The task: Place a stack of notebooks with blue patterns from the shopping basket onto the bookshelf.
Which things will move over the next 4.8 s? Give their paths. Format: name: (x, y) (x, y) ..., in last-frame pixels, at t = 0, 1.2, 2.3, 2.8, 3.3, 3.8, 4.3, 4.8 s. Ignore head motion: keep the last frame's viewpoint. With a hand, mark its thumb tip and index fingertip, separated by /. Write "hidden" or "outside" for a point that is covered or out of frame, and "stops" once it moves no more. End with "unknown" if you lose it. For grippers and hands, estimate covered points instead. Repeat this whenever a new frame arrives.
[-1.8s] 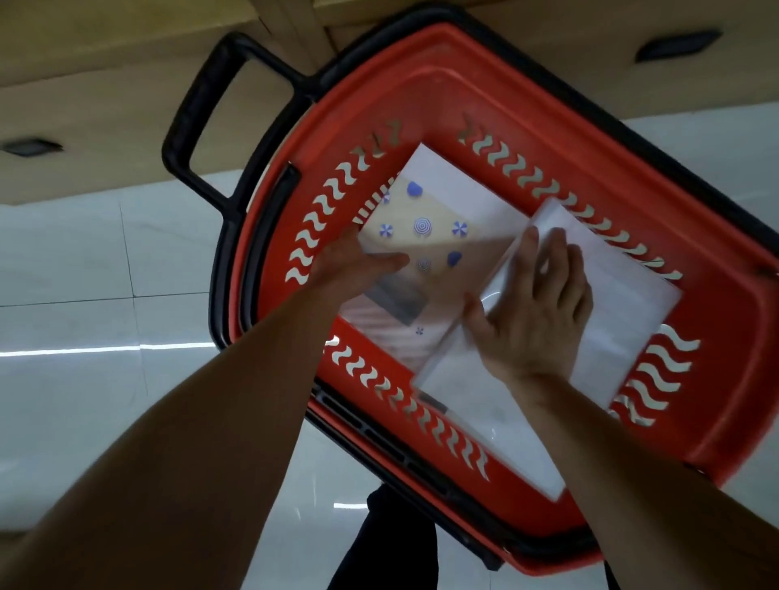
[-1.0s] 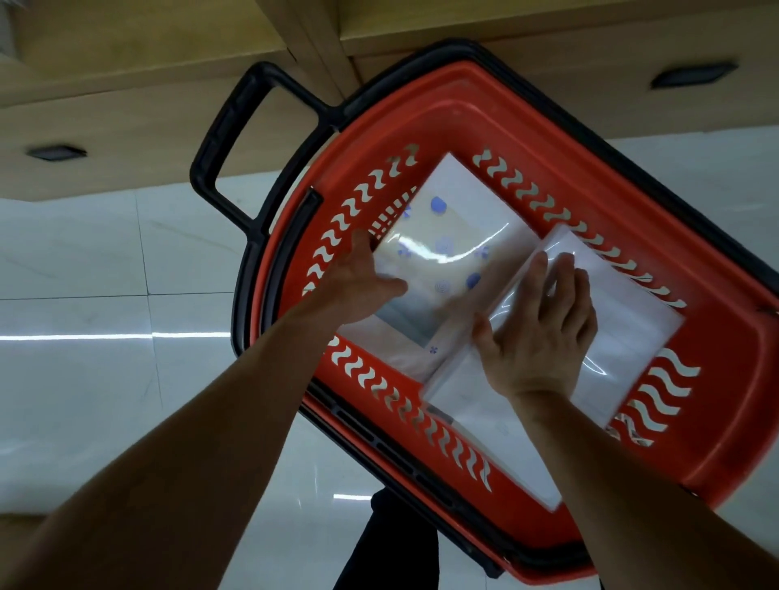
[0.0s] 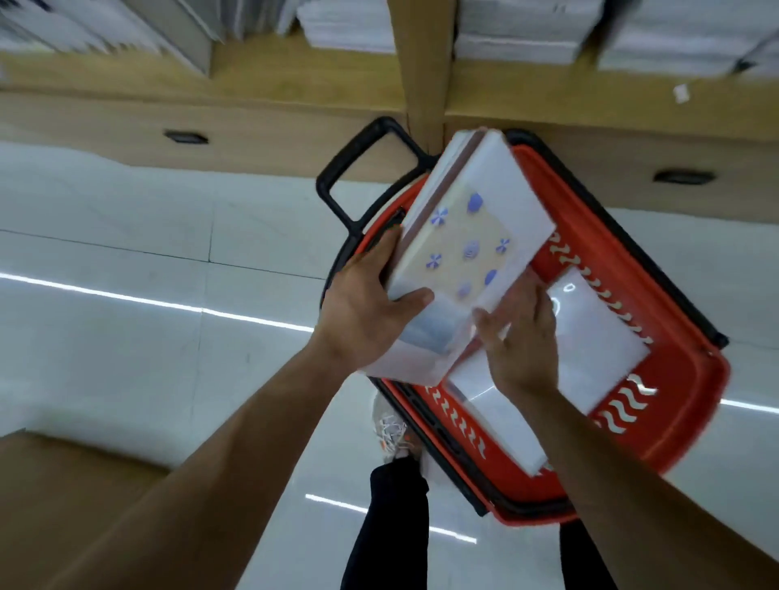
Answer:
stack of notebooks with blue patterns: (458, 255) (336, 305) hidden hidden hidden hidden hidden hidden
left hand: (429, 289)/(403, 223) (304, 328)/(269, 308) unknown
right hand: (476, 304)/(525, 268) (344, 311)/(392, 251) unknown

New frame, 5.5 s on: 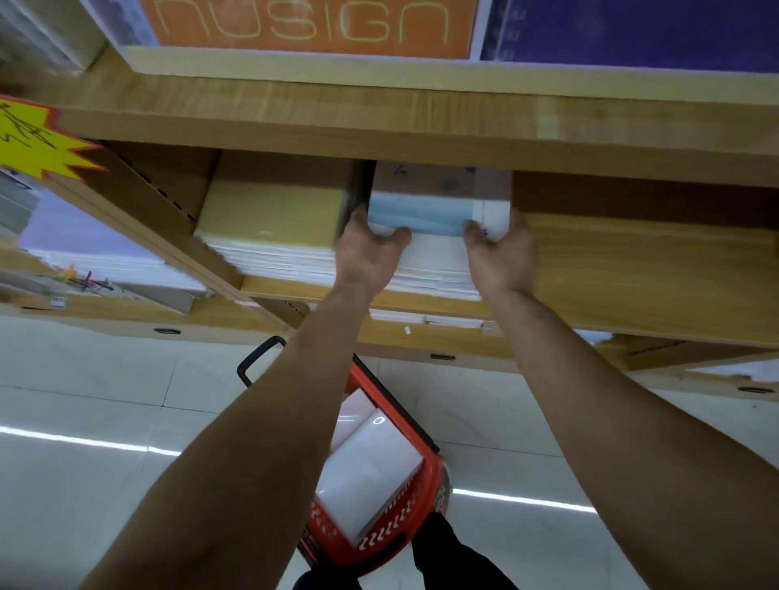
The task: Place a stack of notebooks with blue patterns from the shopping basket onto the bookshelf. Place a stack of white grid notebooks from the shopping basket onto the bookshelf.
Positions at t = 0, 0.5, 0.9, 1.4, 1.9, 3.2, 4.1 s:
stack of notebooks with blue patterns: (436, 209) (440, 210) (444, 210) (439, 210) (443, 200) (436, 269) hidden
left hand: (408, 229)/(383, 209) (398, 231)/(387, 216) (399, 230)/(388, 221) (396, 229)/(378, 217) (398, 287)/(376, 267) (325, 420)/(319, 402) (328, 457)/(326, 444)
right hand: (472, 219)/(493, 208) (480, 227)/(494, 215) (484, 221)/(496, 209) (478, 220)/(495, 208) (460, 299)/(475, 281) (391, 429)/(422, 416) (362, 474)/(402, 482)

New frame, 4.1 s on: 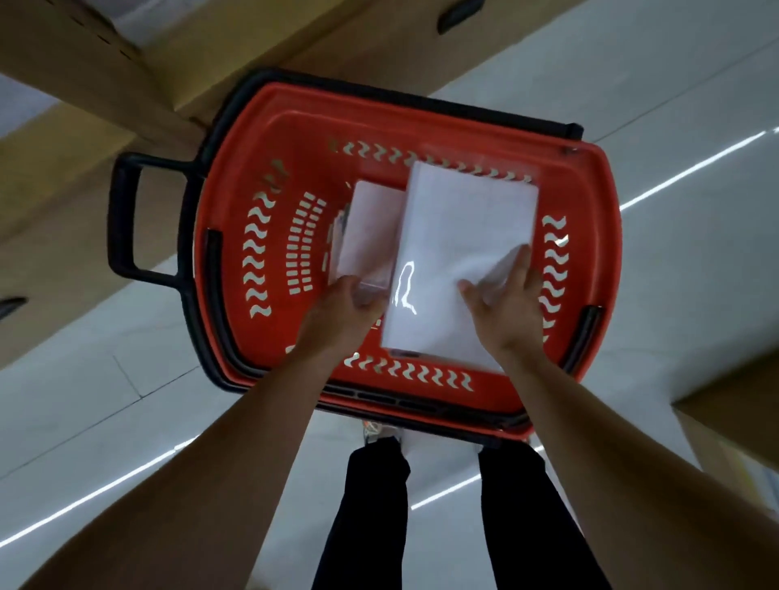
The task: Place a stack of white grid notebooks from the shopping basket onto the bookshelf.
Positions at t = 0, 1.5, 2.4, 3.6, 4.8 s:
stack of white grid notebooks: (460, 264) (418, 263) (413, 263) (518, 301) hidden
left hand: (387, 292)/(368, 281) (394, 277)/(341, 256) (390, 277)/(344, 257) (474, 340)/(369, 252) unknown
right hand: (460, 278)/(529, 245) (434, 272)/(484, 267) (418, 262)/(479, 259) (552, 295)/(670, 164) unknown

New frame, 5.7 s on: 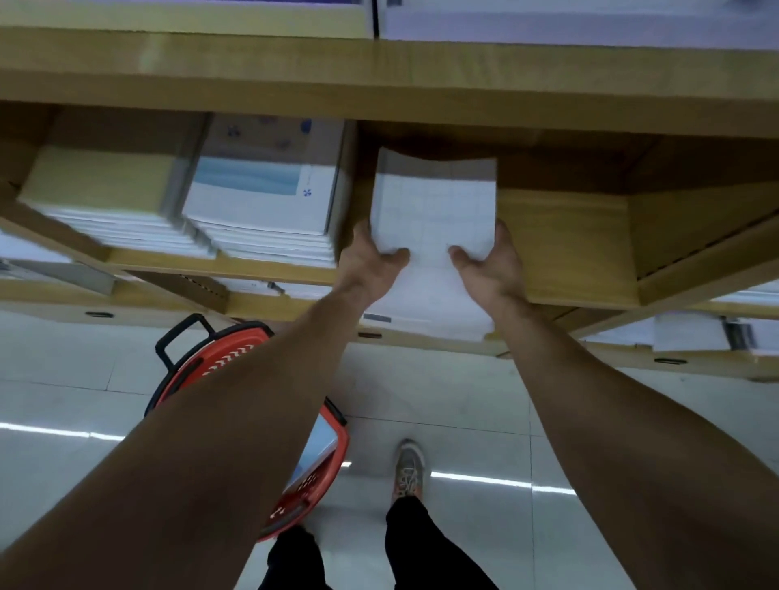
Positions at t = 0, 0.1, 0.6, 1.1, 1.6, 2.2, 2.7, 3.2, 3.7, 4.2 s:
stack of white grid notebooks: (432, 243) (434, 240) (428, 232) (431, 194) (437, 193) stops
left hand: (410, 248)/(374, 224) (409, 243)/(373, 221) (401, 263)/(374, 252) (405, 217)/(382, 204) (416, 224)/(392, 203) (407, 265)/(377, 241) (400, 271)/(373, 234) (415, 263)/(385, 236) (399, 240)/(386, 236) (395, 239)/(383, 237)
right hand: (453, 246)/(482, 221) (454, 242)/(487, 219) (448, 260)/(476, 247) (453, 214)/(475, 202) (462, 218)/(489, 188) (451, 274)/(493, 220) (459, 283)/(502, 227) (449, 273)/(490, 229) (477, 242)/(503, 223) (443, 256)/(501, 219)

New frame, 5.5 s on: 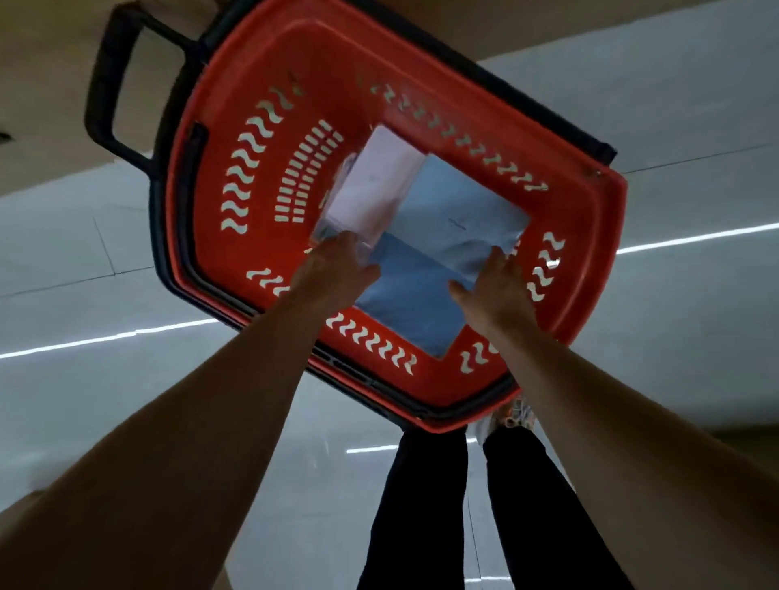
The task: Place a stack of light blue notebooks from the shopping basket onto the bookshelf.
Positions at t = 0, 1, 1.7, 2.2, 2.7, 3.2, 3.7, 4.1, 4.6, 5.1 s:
stack of light blue notebooks: (436, 253) (443, 247) (424, 232) (431, 235) (434, 232) (343, 229) (266, 295) (275, 295) (278, 295) (237, 247)
left hand: (377, 266)/(356, 244) (404, 271)/(381, 249) (388, 250)/(354, 228) (394, 259)/(369, 230) (401, 256)/(377, 214) (277, 318)/(225, 260) (188, 401)/(152, 379) (196, 393)/(175, 366) (211, 367)/(176, 354) outside
right hand: (449, 279)/(499, 245) (433, 273)/(499, 230) (420, 262)/(486, 219) (415, 258)/(489, 220) (423, 258)/(484, 220) (333, 278)/(390, 201) (240, 353)/(256, 250) (223, 350)/(262, 249) (234, 328)/(280, 235) outside/(44, 137)

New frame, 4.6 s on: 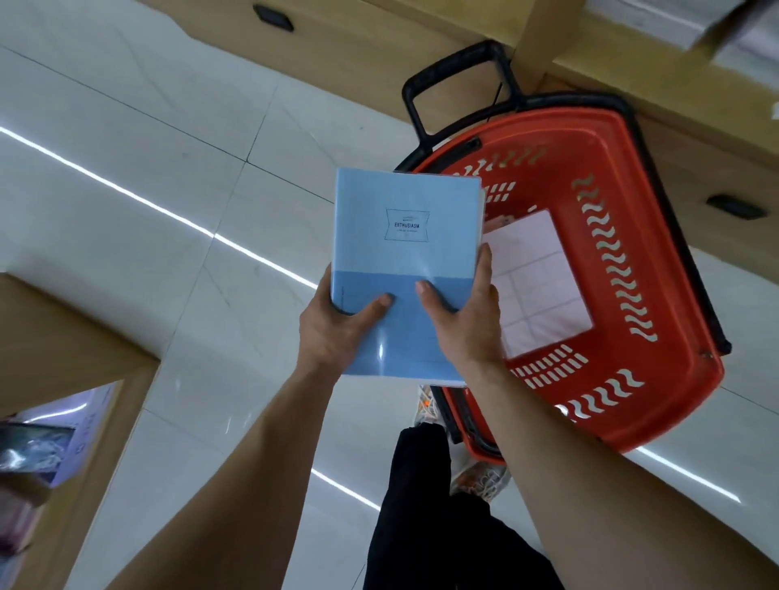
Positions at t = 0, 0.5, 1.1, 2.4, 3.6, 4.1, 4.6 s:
stack of light blue notebooks: (405, 275) (556, 236) hidden hidden hidden hidden hidden
left hand: (386, 298)/(359, 271) (510, 286)/(443, 219) unknown
right hand: (422, 284)/(488, 246) (620, 256)/(683, 192) unknown

